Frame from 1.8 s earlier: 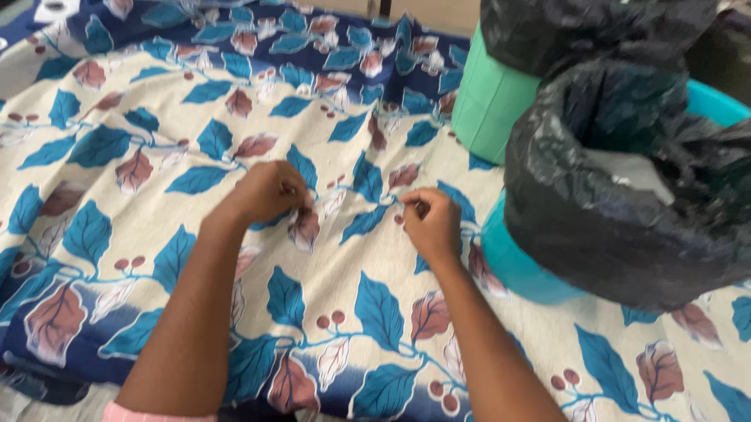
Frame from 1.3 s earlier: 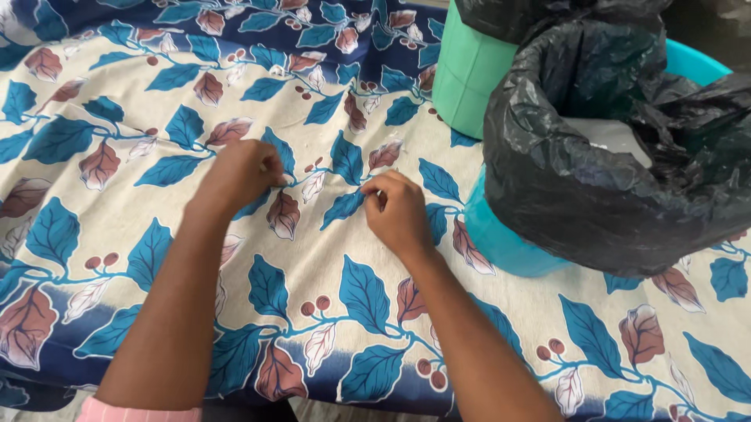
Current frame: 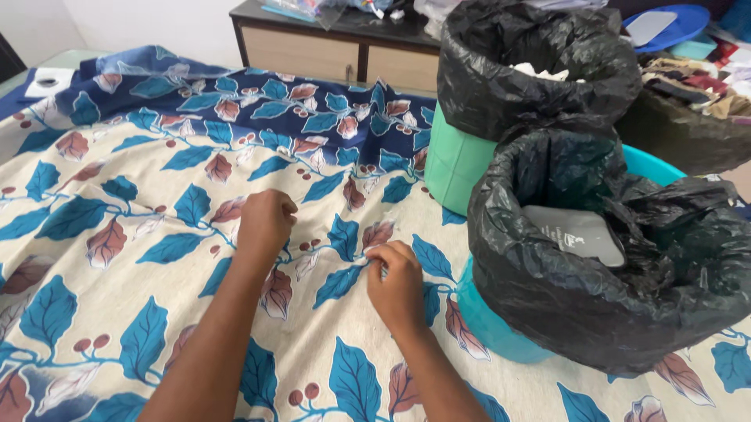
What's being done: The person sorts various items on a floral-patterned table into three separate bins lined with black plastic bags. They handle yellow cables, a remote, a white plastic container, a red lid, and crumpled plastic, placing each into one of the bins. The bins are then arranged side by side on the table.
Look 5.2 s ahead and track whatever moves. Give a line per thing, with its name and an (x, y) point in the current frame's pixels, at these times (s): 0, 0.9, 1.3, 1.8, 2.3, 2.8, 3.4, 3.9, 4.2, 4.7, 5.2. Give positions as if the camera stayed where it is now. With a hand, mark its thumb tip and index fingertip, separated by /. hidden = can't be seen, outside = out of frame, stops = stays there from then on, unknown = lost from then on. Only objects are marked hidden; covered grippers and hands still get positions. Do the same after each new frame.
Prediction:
green bin with black liner: (516, 100) (516, 100) (516, 100) (516, 100) (516, 100) (516, 100) (516, 100) (516, 100) (516, 100) (536, 104) (454, 158)
blue bin with black liner: (593, 258) (593, 258) (593, 258) (593, 258) (593, 258) (593, 258) (593, 258) (570, 280) (562, 271) (579, 278) (626, 228)
left hand: (294, 220)/(293, 209) (303, 233)/(310, 231) (328, 244)/(332, 237) (355, 331)/(367, 322) (349, 359)/(361, 352) (432, 375)/(439, 362) (743, 260)/(750, 184) (539, 201)/(517, 135) (533, 179)/(507, 137) (513, 120)/(530, 78) (441, 88)/(465, 67)
right hand: (379, 261)/(370, 255) (380, 249)/(376, 250) (376, 284)/(373, 279) (379, 368)/(369, 358) (375, 383)/(372, 364) (421, 326)/(407, 315) outside (647, 209)/(650, 208) (709, 189)/(726, 166) (664, 389)/(689, 316) (683, 279)/(734, 257)

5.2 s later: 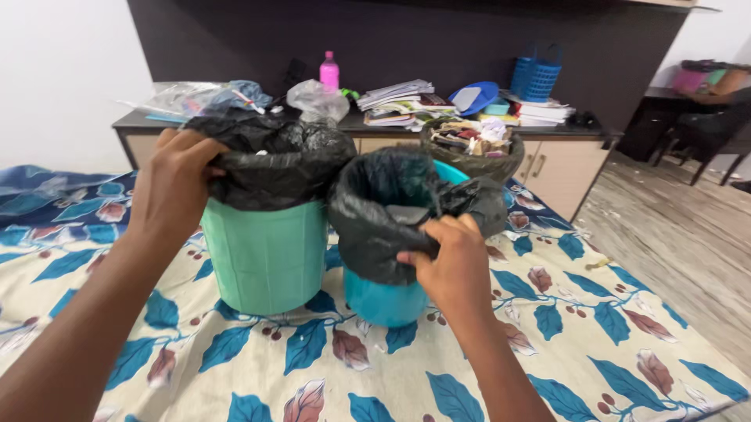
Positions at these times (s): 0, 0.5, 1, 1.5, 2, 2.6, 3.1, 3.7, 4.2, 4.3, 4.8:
green bin with black liner: (268, 211) (252, 218) (252, 212) (257, 212) (256, 215) (289, 194) (282, 185) (251, 134) (247, 136) (242, 129) (214, 131)
blue bin with black liner: (401, 237) (386, 236) (391, 219) stops
yellow bin with black liner: (475, 162) (475, 162) (475, 162) (480, 151) (498, 188) (528, 207) (544, 189) (533, 156) (535, 149) (531, 141) (514, 166)
left hand: (213, 166)/(225, 151) (190, 231)/(209, 207) (213, 235)/(205, 211) (214, 241)/(209, 214) (231, 231)/(224, 203) (312, 212)/(287, 155) (309, 216)/(289, 202) (300, 165)/(284, 161) (293, 166)/(285, 161) (285, 164)/(279, 155) (222, 168)/(236, 155)
right hand: (400, 260)/(420, 239) (375, 254)/(390, 217) (482, 173)/(501, 139) (474, 164)/(479, 136) (496, 166)/(503, 156) (517, 209)/(536, 181) (450, 178)/(475, 164) (451, 178)/(458, 161) (452, 170)/(462, 149) (466, 168)/(474, 141) (492, 205)/(481, 183)

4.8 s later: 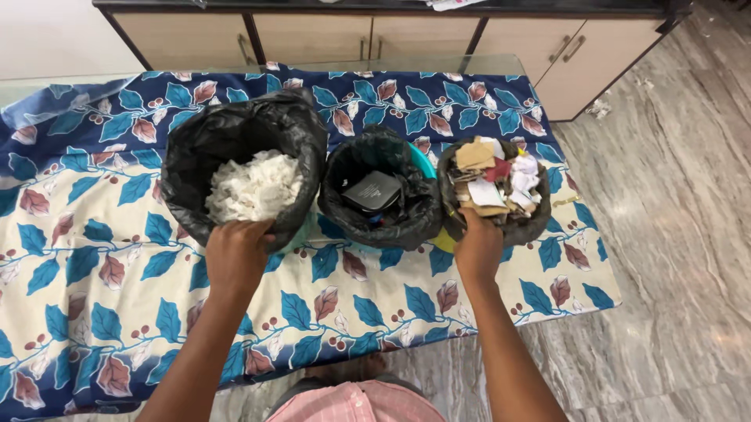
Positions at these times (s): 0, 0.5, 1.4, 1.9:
left hand: (265, 232)/(272, 220) (306, 225)/(297, 204) (305, 216)/(289, 196) (281, 233)/(280, 220)
right hand: (465, 229)/(462, 210) (370, 241)/(378, 211) (366, 226)/(385, 202) (464, 221)/(465, 208)

